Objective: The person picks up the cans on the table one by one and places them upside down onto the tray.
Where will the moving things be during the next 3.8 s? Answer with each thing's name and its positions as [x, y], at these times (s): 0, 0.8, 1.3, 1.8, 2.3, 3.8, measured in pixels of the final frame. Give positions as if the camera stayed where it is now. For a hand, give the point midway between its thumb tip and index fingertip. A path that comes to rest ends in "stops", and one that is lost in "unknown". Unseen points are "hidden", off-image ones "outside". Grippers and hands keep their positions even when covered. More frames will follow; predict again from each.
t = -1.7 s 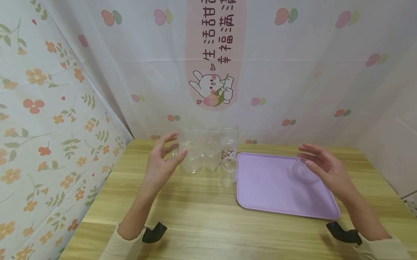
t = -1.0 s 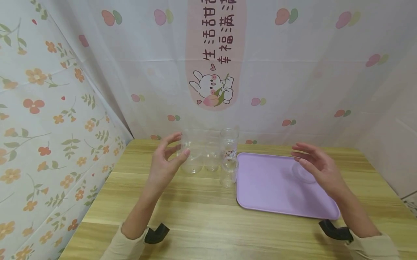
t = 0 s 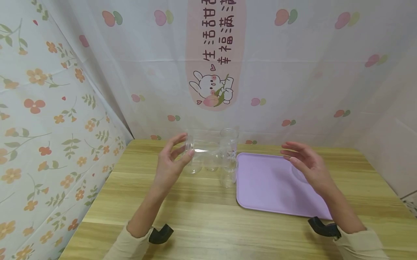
large clear plastic jar: [209, 149] [212, 149] [212, 150] [214, 151] [218, 153] [225, 154]
left hand: [192, 143] [194, 144] [195, 145] [197, 145] [201, 145] [208, 147]
right hand: [292, 153] [282, 152] [278, 153] [272, 153] [269, 154] [254, 157]

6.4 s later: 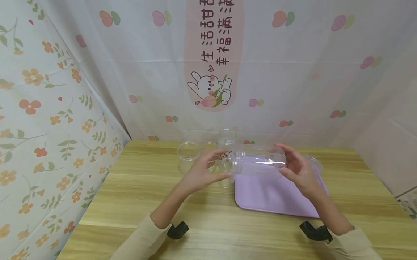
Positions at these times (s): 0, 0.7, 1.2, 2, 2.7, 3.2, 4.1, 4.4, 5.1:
large clear plastic jar: [259, 160] [267, 161] [273, 163] [285, 167] [291, 168] [296, 170] [303, 179] [309, 184] [315, 187]
right hand: [280, 158] [289, 159] [295, 161] [309, 167] [316, 167] [322, 168] [323, 172] [320, 176] [318, 178]

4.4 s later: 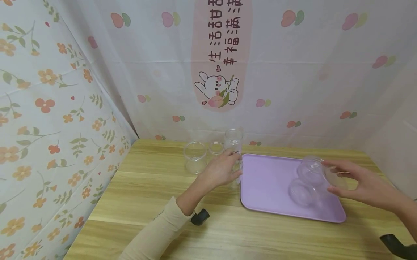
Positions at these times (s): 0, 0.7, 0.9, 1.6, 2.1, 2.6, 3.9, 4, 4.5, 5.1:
slim clear plastic jar: [233, 174] [233, 174] [233, 174] [233, 174] [233, 174] [232, 174] [228, 172] [228, 172] [225, 173] [222, 173]
left hand: [244, 166] [244, 166] [244, 167] [245, 167] [244, 168] [245, 168] [230, 166] [229, 166] [223, 168] [223, 169]
right hand: [329, 178] [326, 179] [324, 181] [323, 181] [323, 179] [327, 175] [324, 170] [323, 170] [320, 168] [316, 166]

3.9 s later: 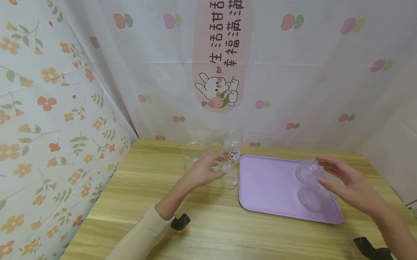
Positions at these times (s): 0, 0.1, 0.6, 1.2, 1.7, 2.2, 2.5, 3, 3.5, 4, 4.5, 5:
slim clear plastic jar: [227, 173] [227, 173] [224, 173] [221, 173] [221, 172] [219, 169] [219, 168] [218, 164] [220, 163] [223, 162] [224, 162] [226, 162]
left hand: [229, 167] [228, 166] [223, 168] [222, 169] [219, 168] [217, 167] [216, 165] [213, 161] [213, 159] [215, 159] stops
right hand: [322, 171] [321, 171] [318, 169] [315, 168] [313, 167] [310, 166] [308, 164] [303, 162] [294, 159] [284, 160] [278, 160] [273, 160]

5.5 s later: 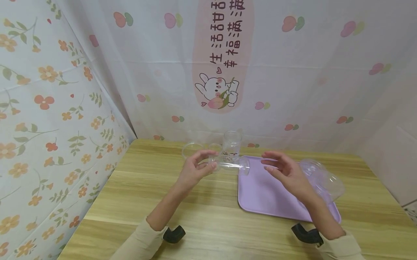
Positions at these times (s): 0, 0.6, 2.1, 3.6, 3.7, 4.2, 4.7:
slim clear plastic jar: [228, 163] [230, 164] [235, 165] [239, 169] [240, 169] [243, 170] [250, 167]
left hand: [218, 159] [219, 160] [224, 161] [228, 166] [228, 167] [227, 169] [221, 166]
right hand: [268, 162] [265, 164] [260, 169] [254, 172] [254, 172] [260, 172] [267, 170]

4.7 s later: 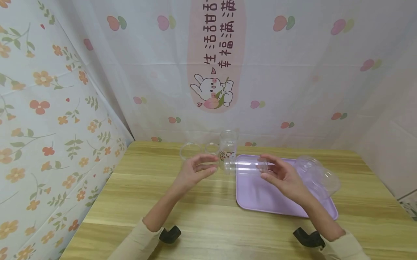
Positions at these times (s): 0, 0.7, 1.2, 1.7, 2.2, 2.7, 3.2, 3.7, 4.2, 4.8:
slim clear plastic jar: [246, 165] [251, 163] [255, 161] [260, 159] [265, 157] [271, 155] [275, 155] [273, 156] [273, 159] [277, 159]
left hand: [218, 165] [210, 160] [205, 155] [201, 150] stops
right hand: [263, 167] [268, 164] [273, 161] [278, 158] [284, 157] [288, 154] [291, 153] [287, 153] [280, 152] [281, 152]

